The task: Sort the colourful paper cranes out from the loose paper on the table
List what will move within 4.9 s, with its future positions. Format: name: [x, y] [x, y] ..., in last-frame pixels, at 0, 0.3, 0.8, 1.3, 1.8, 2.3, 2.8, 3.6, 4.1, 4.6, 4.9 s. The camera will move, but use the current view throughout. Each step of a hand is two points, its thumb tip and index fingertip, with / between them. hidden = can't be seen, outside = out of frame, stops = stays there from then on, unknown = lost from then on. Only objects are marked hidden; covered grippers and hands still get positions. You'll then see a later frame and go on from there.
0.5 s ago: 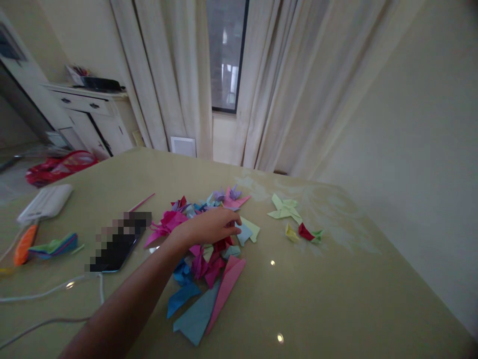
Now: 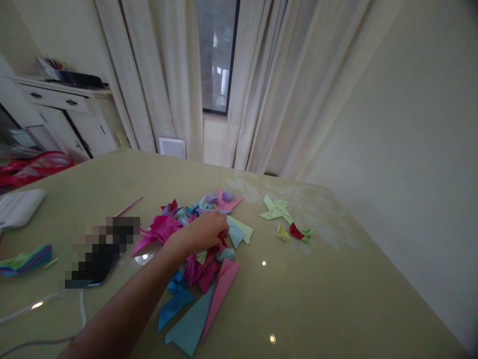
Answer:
red paper crane: [223, 240] [228, 231] [243, 236] [264, 238] [293, 241] [293, 246] [298, 256] [293, 270] stops
light blue paper plane: [236, 234] [236, 234] [236, 234] [236, 234] [236, 234] [240, 241] [250, 222] [278, 245] [337, 305] outside outside
light green paper plane: [243, 229] [243, 229] [243, 229] [243, 229] [243, 229] [243, 229] [243, 229] [243, 229] [243, 229] [261, 234] [364, 352]
left hand: [220, 242]/[225, 241] [227, 228]/[230, 232] [251, 220]/[248, 223] [259, 231]/[260, 230] [224, 238]/[243, 232] [226, 235]/[233, 241] [243, 223]/[243, 224] [266, 243]/[262, 212] [229, 237]/[238, 228] [249, 230]/[248, 237] [325, 317]/[312, 338]

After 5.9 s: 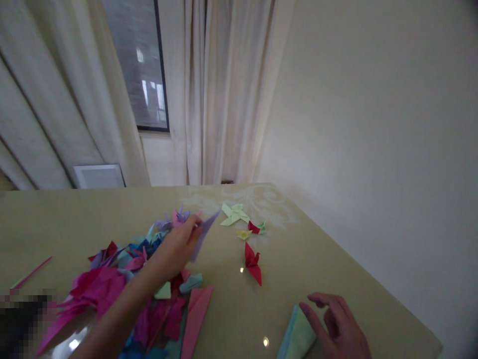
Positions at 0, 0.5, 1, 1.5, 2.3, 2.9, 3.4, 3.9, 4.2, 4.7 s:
purple paper plane: [203, 232] [281, 323] [290, 309] [311, 352] hidden hidden hidden hidden hidden hidden
small yellow paper boat: [186, 251] [186, 251] [186, 251] [202, 253] [236, 259] [255, 212] [271, 216] [271, 224] stops
small yellow paper boat: hidden [167, 245] [167, 245] [167, 245] [167, 245] [167, 245] [171, 241] [199, 246] [220, 250] [222, 239]
left hand: [202, 231]/[205, 235] [281, 303]/[276, 339] [278, 310]/[274, 310] [187, 257]/[195, 254] [234, 257]/[233, 261] [164, 224]/[166, 225] [165, 249]/[172, 245] [181, 242]/[184, 242] [218, 255]/[220, 254] [212, 244]/[213, 242]
right hand: [303, 304]/[307, 298] [295, 310]/[290, 317] [295, 316]/[291, 324] [299, 358]/outside [257, 281]/[254, 260] [261, 214]/[259, 216] [278, 215]/[277, 218] [265, 217]/[266, 219] [224, 250]/[224, 241] [229, 244]/[230, 246]

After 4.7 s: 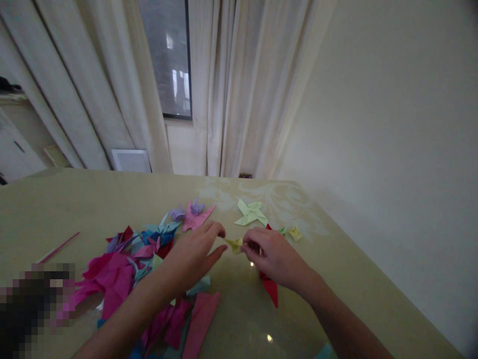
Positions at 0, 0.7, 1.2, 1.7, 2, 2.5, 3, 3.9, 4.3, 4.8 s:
small yellow paper boat: [235, 245] [245, 239] stops
light blue paper crane: [167, 226] [168, 233] [237, 253] [290, 262] [293, 275] stops
small blue paper boat: [166, 238] [166, 238] [166, 238] [177, 236] [181, 240] [224, 247] [241, 258] [276, 241] [277, 237] [277, 237]
small red paper boat: [164, 250] [164, 250] [164, 250] [184, 256] [197, 259] [218, 265] [227, 308] [243, 313] [242, 265] [253, 236]
left hand: [224, 248]/[225, 246] [160, 225]/[166, 228] [232, 252]/[237, 251] [178, 240]/[181, 235] [174, 245]/[182, 239] [225, 250]/[231, 242] [236, 261]/[242, 237] [234, 320]/[241, 313] [245, 271]/[245, 264] [204, 237]/[206, 231]
right hand: [242, 252]/[244, 255] [253, 236]/[251, 238] [240, 251]/[238, 246] [297, 260]/[298, 263] [301, 276]/[300, 276] [268, 265]/[265, 253] [246, 254]/[244, 257] [286, 238]/[282, 238] [274, 236]/[271, 233] [266, 239]/[262, 240]

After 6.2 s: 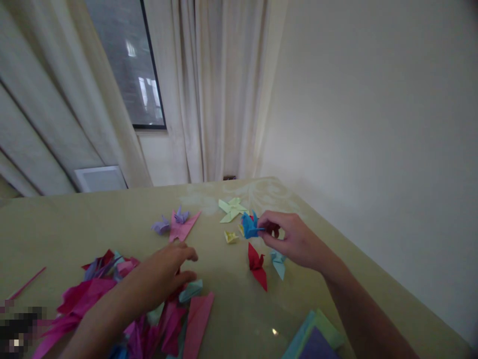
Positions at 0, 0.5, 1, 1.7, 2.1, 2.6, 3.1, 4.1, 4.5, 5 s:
blue paper crane: [250, 225] [308, 239] [301, 251] [299, 253] [296, 250] [293, 244] stops
light blue paper boat: [191, 290] [197, 279] [220, 258] [223, 248] stops
small lilac origami: [162, 225] [162, 225] [162, 225] [162, 225] [169, 229] [185, 218] [224, 243] [238, 229] stops
small lilac origami: [181, 215] [181, 215] [181, 215] [181, 215] [181, 215] [181, 215] [181, 215] [181, 215] [195, 214] [236, 222]
left hand: [195, 269]/[200, 260] [191, 290]/[202, 277] [224, 264]/[224, 253] [167, 236]/[169, 229] [170, 234]/[173, 228] [188, 228]/[193, 220] [218, 247]/[225, 249] [180, 235]/[188, 225] [192, 228]/[198, 226] [197, 235]/[205, 226]
right hand: [262, 234]/[260, 235] [311, 246]/[311, 246] [312, 262]/[304, 258] [307, 262]/[305, 260] [301, 258]/[303, 258] [310, 257]/[300, 241] [248, 245]/[243, 230] [246, 231]/[244, 233] [237, 231]/[233, 222] [239, 229]/[237, 230]

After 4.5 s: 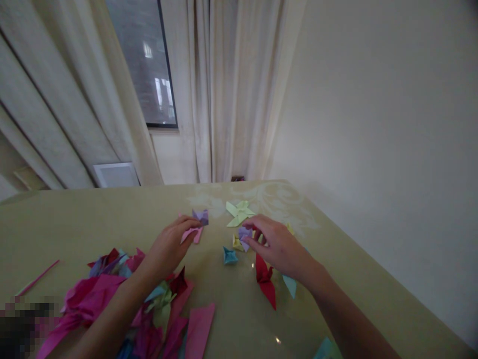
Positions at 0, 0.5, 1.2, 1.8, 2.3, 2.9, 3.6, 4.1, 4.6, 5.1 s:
small lilac origami: [201, 217] [244, 229] [250, 233] [248, 234] [248, 236] [247, 237] hidden hidden hidden hidden
pink paper plane: [198, 235] [198, 235] [198, 235] [198, 235] [198, 244] [197, 255] [199, 256] [200, 254] [208, 253] [197, 239]
pink paper plane: [187, 235] [187, 235] [180, 257] [179, 274] [185, 275] [192, 277] [195, 277] [206, 266] [224, 250] [231, 241]
left hand: [198, 232]/[204, 230] [202, 240]/[211, 231] [171, 260]/[183, 251] [174, 272]/[172, 269] unknown
right hand: [244, 240]/[241, 229] [247, 237]/[245, 238] [255, 229]/[254, 228] [245, 240]/[240, 235] [243, 242]/[239, 239] [242, 245]/[238, 240] [240, 248]/[237, 244] [239, 250]/[236, 244] [234, 239]/[235, 220] [247, 230]/[251, 227]

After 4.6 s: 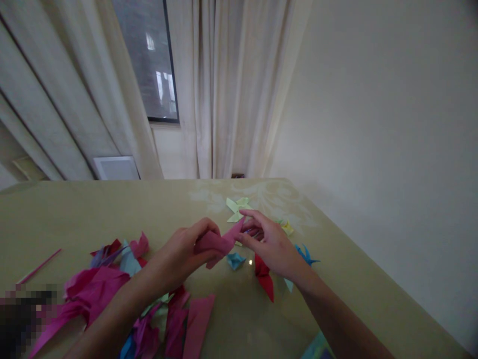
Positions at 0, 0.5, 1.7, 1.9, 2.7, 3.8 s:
pink paper plane: [215, 242] [204, 226] [218, 211] [222, 217] outside outside
pink paper plane: [226, 242] [235, 232] [219, 222] [216, 233] outside outside
long pink paper plane: [199, 321] [199, 321] [199, 321] [199, 321] [199, 321] [301, 352]
left hand: [220, 251]/[217, 242] [204, 218]/[210, 224] [221, 234]/[227, 221] [225, 242]/[234, 240] outside outside
right hand: [236, 233]/[237, 215] [249, 224]/[253, 221] [249, 237]/[238, 235] [250, 262]/[247, 255] outside outside

